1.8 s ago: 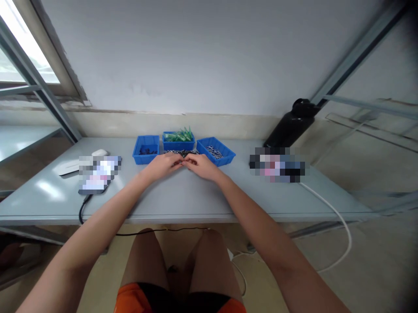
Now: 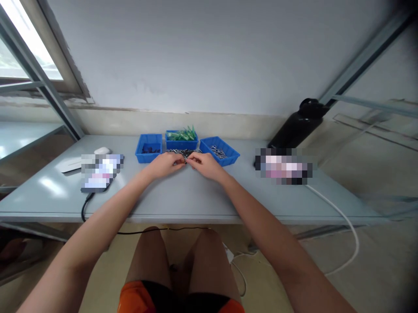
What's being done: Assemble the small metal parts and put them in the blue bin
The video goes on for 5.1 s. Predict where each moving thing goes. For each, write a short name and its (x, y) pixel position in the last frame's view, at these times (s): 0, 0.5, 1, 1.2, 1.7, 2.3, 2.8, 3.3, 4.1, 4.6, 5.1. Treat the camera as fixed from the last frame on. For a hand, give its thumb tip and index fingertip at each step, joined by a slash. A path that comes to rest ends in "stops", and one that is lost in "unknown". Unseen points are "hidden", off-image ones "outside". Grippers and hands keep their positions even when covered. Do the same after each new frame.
left hand: (183, 165)/(183, 166) (180, 160)/(180, 162) (178, 158)/(178, 160) (179, 157)/(180, 159) (172, 162)/(173, 163) (169, 164)/(170, 166) (181, 164)/(183, 164) (179, 162)/(182, 162) (183, 161)/(185, 162) (183, 166)/(182, 168) (182, 163)/(183, 164)
right hand: (186, 161)/(187, 164) (191, 155)/(191, 160) (191, 161)/(188, 162) (193, 157)/(191, 161) (209, 148)/(206, 146) (201, 150)/(198, 152) (187, 164)/(184, 165) (188, 162)/(187, 164) (185, 165)/(185, 166) (186, 164)/(185, 165) (190, 158)/(189, 161)

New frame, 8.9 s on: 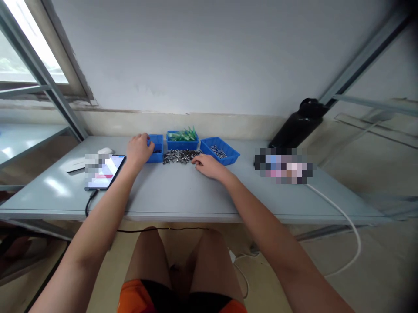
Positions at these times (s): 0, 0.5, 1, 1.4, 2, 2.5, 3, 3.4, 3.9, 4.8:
left hand: (150, 142)/(151, 141) (178, 157)/(181, 156) (185, 163)/(186, 164) (185, 164)/(186, 166) (180, 164)/(182, 164) (179, 162)/(181, 164) (183, 160)/(185, 160) (186, 161)/(188, 162) (183, 161)/(184, 162) (185, 160)/(187, 158)
right hand: (199, 164)/(191, 165) (195, 162)/(190, 164) (187, 161)/(188, 160) (187, 160)/(189, 159) (191, 161)/(190, 161) (188, 167)/(186, 166) (189, 160)/(189, 161) stops

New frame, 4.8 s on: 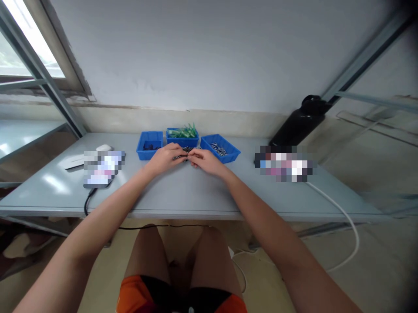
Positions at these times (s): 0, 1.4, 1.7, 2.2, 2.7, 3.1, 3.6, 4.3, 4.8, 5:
left hand: (186, 158)/(187, 157) (182, 158)/(183, 156) (183, 156)/(185, 156) (183, 156)/(185, 156) (188, 161)/(188, 161) (182, 162)/(184, 161) (150, 143)/(148, 143) (176, 156)/(180, 158) stops
right hand: (188, 158)/(188, 161) (189, 157)/(191, 162) (190, 156)/(191, 159) (190, 156)/(190, 161) (187, 163)/(187, 167) (191, 160)/(189, 164) (194, 162)/(190, 162) (198, 161)/(194, 163) (197, 159)/(194, 161) (190, 158)/(187, 159)

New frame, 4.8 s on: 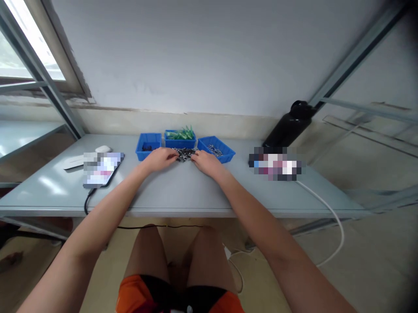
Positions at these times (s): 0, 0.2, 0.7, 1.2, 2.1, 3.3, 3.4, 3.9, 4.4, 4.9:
left hand: (175, 157)/(178, 159) (176, 158)/(180, 157) (180, 161)/(182, 163) (179, 155)/(180, 157) (179, 160)/(182, 162) (184, 162)/(182, 162) (183, 157)/(181, 158) (180, 155)/(180, 156) (184, 156)/(186, 157) (183, 160)/(183, 160)
right hand: (194, 159)/(191, 161) (188, 158)/(185, 159) (185, 157)/(187, 156) (187, 160)/(184, 161) (188, 154)/(184, 155) (186, 156)/(186, 160) (189, 154)/(188, 158) (191, 151)/(190, 155) (185, 158)/(183, 161) (184, 157)/(184, 160)

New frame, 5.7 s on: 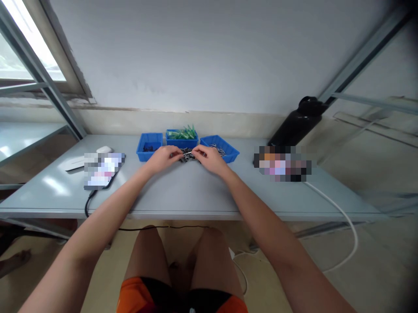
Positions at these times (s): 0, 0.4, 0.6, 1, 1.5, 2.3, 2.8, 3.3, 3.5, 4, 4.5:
left hand: (181, 155)/(183, 156) (181, 152)/(181, 153) (180, 151)/(181, 152) (180, 152)/(183, 148) (174, 162)/(172, 164) (183, 158)/(184, 158) (182, 158)/(184, 160) (185, 155)/(187, 155) (185, 157)/(187, 159) (180, 163)/(180, 164) (182, 165)/(183, 165)
right hand: (192, 151)/(192, 156) (192, 154)/(191, 157) (191, 156)/(191, 156) (208, 145)/(207, 149) (195, 157)/(194, 158) (192, 153)/(190, 155) (189, 153)/(188, 154) (186, 160)/(185, 162) (187, 160)/(185, 161) (186, 164)/(185, 165) (186, 167)/(186, 170)

